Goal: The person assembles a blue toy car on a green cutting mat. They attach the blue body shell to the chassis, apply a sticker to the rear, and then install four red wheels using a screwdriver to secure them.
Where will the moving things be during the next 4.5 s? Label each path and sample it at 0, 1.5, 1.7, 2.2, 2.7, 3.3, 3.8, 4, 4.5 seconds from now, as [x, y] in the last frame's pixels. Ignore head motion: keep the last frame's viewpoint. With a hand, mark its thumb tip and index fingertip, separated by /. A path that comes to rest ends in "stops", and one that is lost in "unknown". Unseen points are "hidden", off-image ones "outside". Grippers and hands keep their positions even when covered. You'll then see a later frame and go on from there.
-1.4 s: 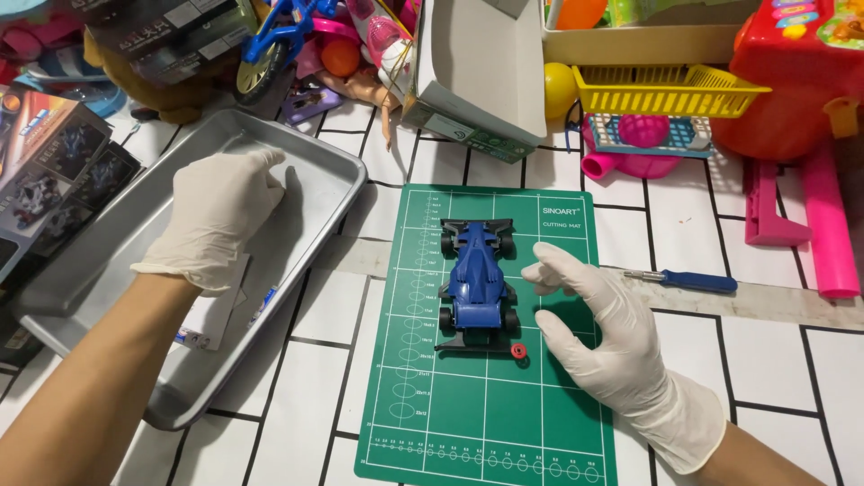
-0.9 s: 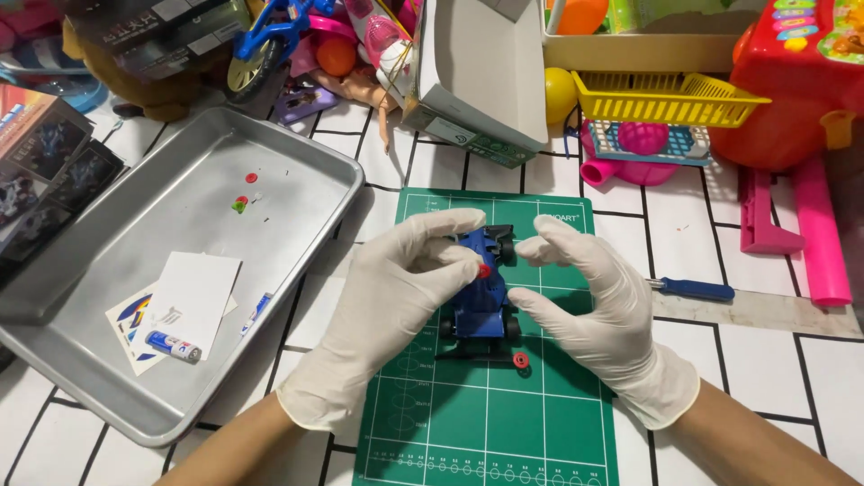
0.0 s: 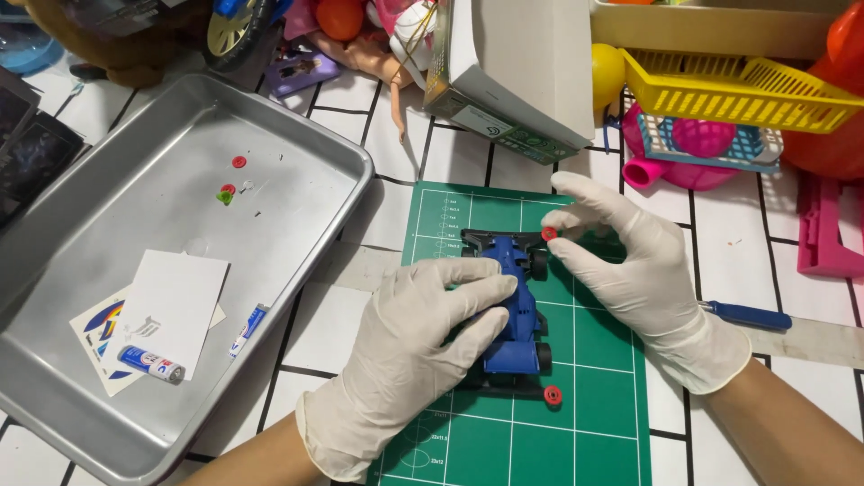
red roller wheel: [239, 161] [239, 161] [239, 161] [348, 238] [475, 328] [489, 367] [456, 400] [449, 393] [447, 388]
left hand: [503, 309]/[509, 284] [333, 210]/[340, 159] [213, 149]/[225, 130] [220, 150]/[233, 144] [469, 328]/[487, 279] [480, 372]/[499, 318] [419, 339]/[459, 316] [430, 346]/[451, 333] [410, 364]/[445, 360]
right hand: [551, 243]/[559, 180] [580, 220]/[571, 182] [581, 220]/[573, 182] [583, 220]/[576, 181] [524, 342]/[555, 296] [483, 367]/[491, 337] [458, 391]/[443, 372] [451, 380]/[431, 360] [449, 381]/[425, 356]

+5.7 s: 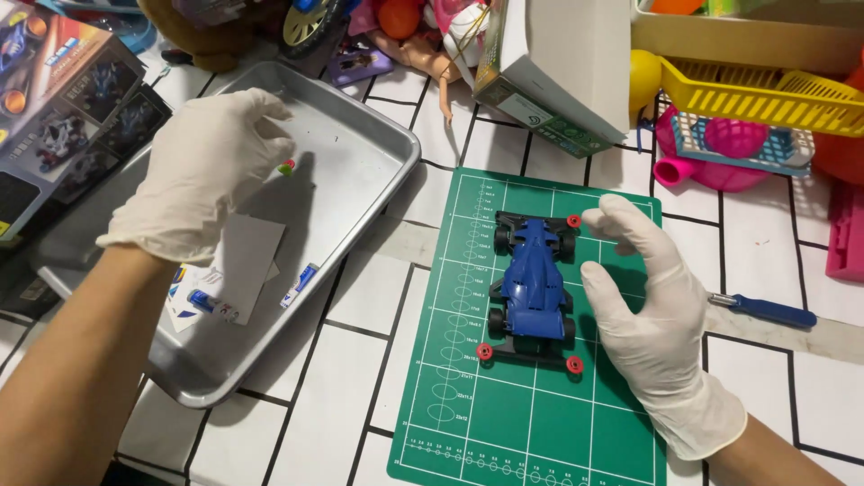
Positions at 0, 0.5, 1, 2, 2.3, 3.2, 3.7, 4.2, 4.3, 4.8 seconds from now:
red roller wheel: [290, 165] [303, 163] [450, 210] [553, 290] [547, 300] [498, 207] [502, 214] stops
left hand: [297, 150]/[294, 123] [281, 166]/[299, 156] [444, 229]/[456, 178] [548, 301]/[558, 257] [533, 306]/[574, 267] [491, 217]/[503, 174] [500, 220]/[510, 200] [500, 225]/[512, 205] [499, 223]/[510, 206] [482, 205]/[494, 167]
right hand: [591, 263]/[613, 204] [595, 261]/[616, 202] [594, 268]/[617, 214] [550, 294]/[585, 255] [550, 298]/[584, 261] [563, 284]/[558, 256] [556, 285]/[553, 259] [555, 285]/[553, 258] [554, 284]/[553, 258] [570, 276]/[570, 249]

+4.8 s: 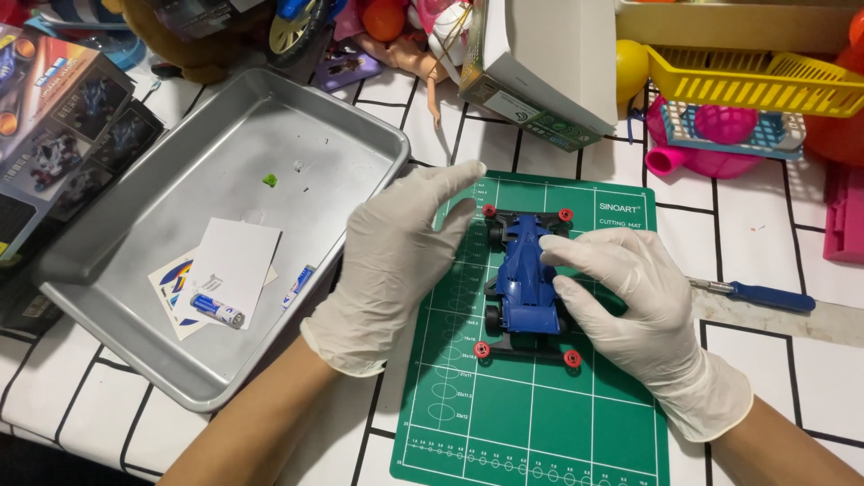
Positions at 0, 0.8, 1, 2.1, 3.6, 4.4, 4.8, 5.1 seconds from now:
blue-handled screwdriver: [753, 293] [744, 295] [743, 294] [646, 360] [629, 363] [638, 395] [660, 367] [644, 358]
tiny silver screw: hidden hidden hidden [563, 338] [549, 349] [557, 372] [581, 351] [584, 357]
left hand: [469, 202]/[478, 164] [287, 170]/[308, 149] [388, 196]/[401, 141] [537, 317]/[552, 249] [525, 326]/[562, 267] [548, 350]/[573, 286] [553, 351]/[578, 278] [547, 375]/[569, 284]
right hand: [558, 269]/[556, 242] [725, 300]/[723, 271] [738, 307]/[722, 274] [656, 378]/[618, 330] [640, 385]/[614, 358] [639, 420]/[635, 365] [657, 385]/[673, 324] [640, 370]/[649, 316]

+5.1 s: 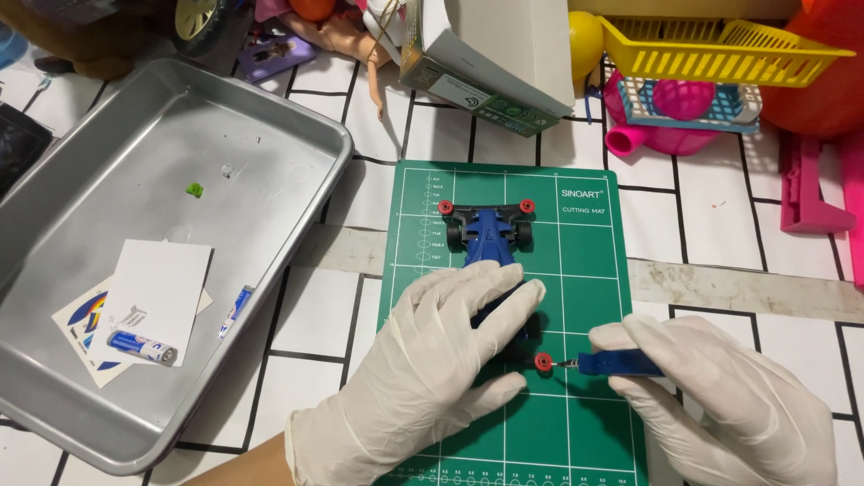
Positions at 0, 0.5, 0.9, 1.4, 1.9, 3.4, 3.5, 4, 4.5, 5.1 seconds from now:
blue toy car: [490, 270] [490, 270] [490, 270] [490, 270] [490, 272] [490, 255] stops
red roller wheel: [543, 362] [543, 362] [543, 362] [543, 362] [529, 352] [528, 346] [527, 351] [523, 376] [527, 347] hidden
blue-handled screwdriver: [617, 363] [604, 358] [600, 361] [588, 370] [611, 341] [649, 312] [650, 312] [649, 313] [639, 300] [623, 271]
tiny silver screw: [555, 364] [551, 364] [550, 365] [546, 360] [543, 355] [565, 345] [566, 344] [566, 344] [560, 343] [558, 321]
left hand: [518, 383]/[534, 288] [508, 372]/[529, 289] [508, 372]/[529, 291] [505, 374]/[529, 294] [512, 381]/[540, 308] [531, 357]/[517, 361] [528, 360]/[521, 356] [519, 393]/[508, 374] [521, 345]/[532, 323] [544, 315]/[548, 332]
right hand: [614, 373]/[620, 317] [599, 371]/[605, 308] [591, 372]/[599, 311] [587, 380]/[587, 330] [599, 348]/[636, 285] [646, 320]/[697, 243] [646, 321]/[696, 244] [647, 320]/[697, 242] [638, 307]/[672, 234] [637, 263]/[646, 202]

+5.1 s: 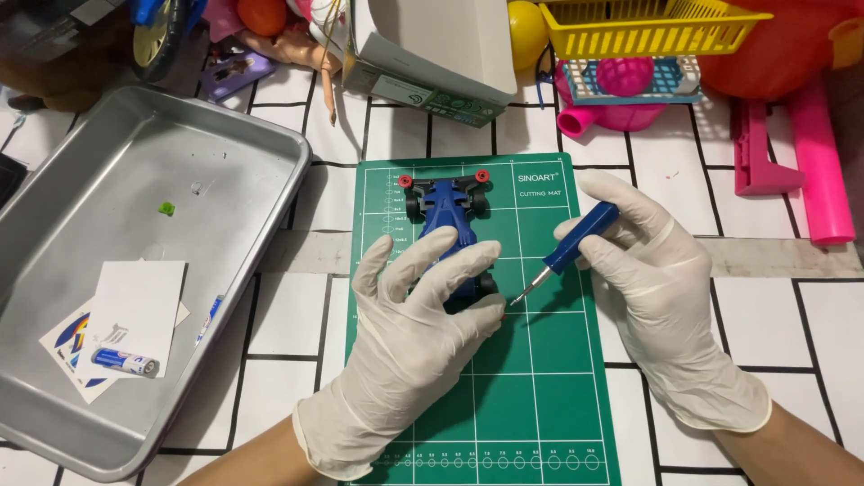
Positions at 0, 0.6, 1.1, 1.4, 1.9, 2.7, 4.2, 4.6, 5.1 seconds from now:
blue-handled screwdriver: [570, 248] [578, 242] [572, 261] [560, 277] [554, 276] [542, 304] [522, 325] [513, 335] [515, 344]
tiny silver screw: [513, 302] [522, 296] [504, 310] [496, 317] [493, 316] [492, 319] hidden hidden hidden
left hand: [499, 298]/[500, 313] [494, 299]/[488, 329] [469, 292]/[472, 253] [482, 335]/[477, 262] [469, 325]/[476, 267] [498, 318]/[496, 306] [491, 319]/[497, 318] [484, 324]/[494, 323] [485, 329]/[492, 324]
right hand: [579, 239]/[586, 180] [590, 235]/[596, 176] [573, 266]/[596, 200] [560, 280]/[585, 214] [554, 280]/[576, 215] [537, 304]/[550, 260] [540, 321]/[524, 299] [523, 339]/[519, 313] [531, 360]/[509, 342]

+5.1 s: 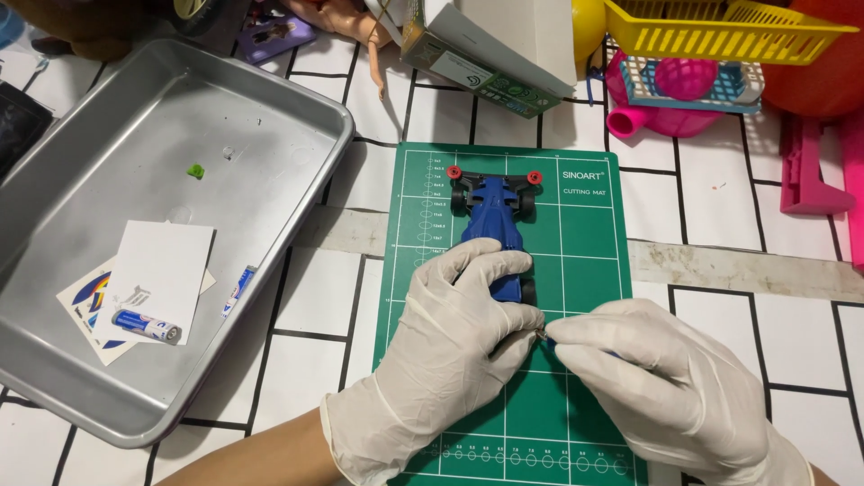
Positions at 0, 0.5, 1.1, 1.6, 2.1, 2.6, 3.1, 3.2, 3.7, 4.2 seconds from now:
blue-handled screwdriver: [567, 344] [560, 348] [567, 350] [570, 353] [568, 349] [567, 352] [556, 347] [567, 348] [575, 355] [663, 252]
right hand: [579, 362]/[565, 342] [577, 376]/[566, 349] [582, 379]/[573, 354] [575, 379]/[564, 354] [575, 377]/[566, 352] [578, 380]/[566, 353] [578, 367]/[569, 342] [583, 367]/[574, 332] [584, 366]/[576, 330] [670, 241]/[701, 195]

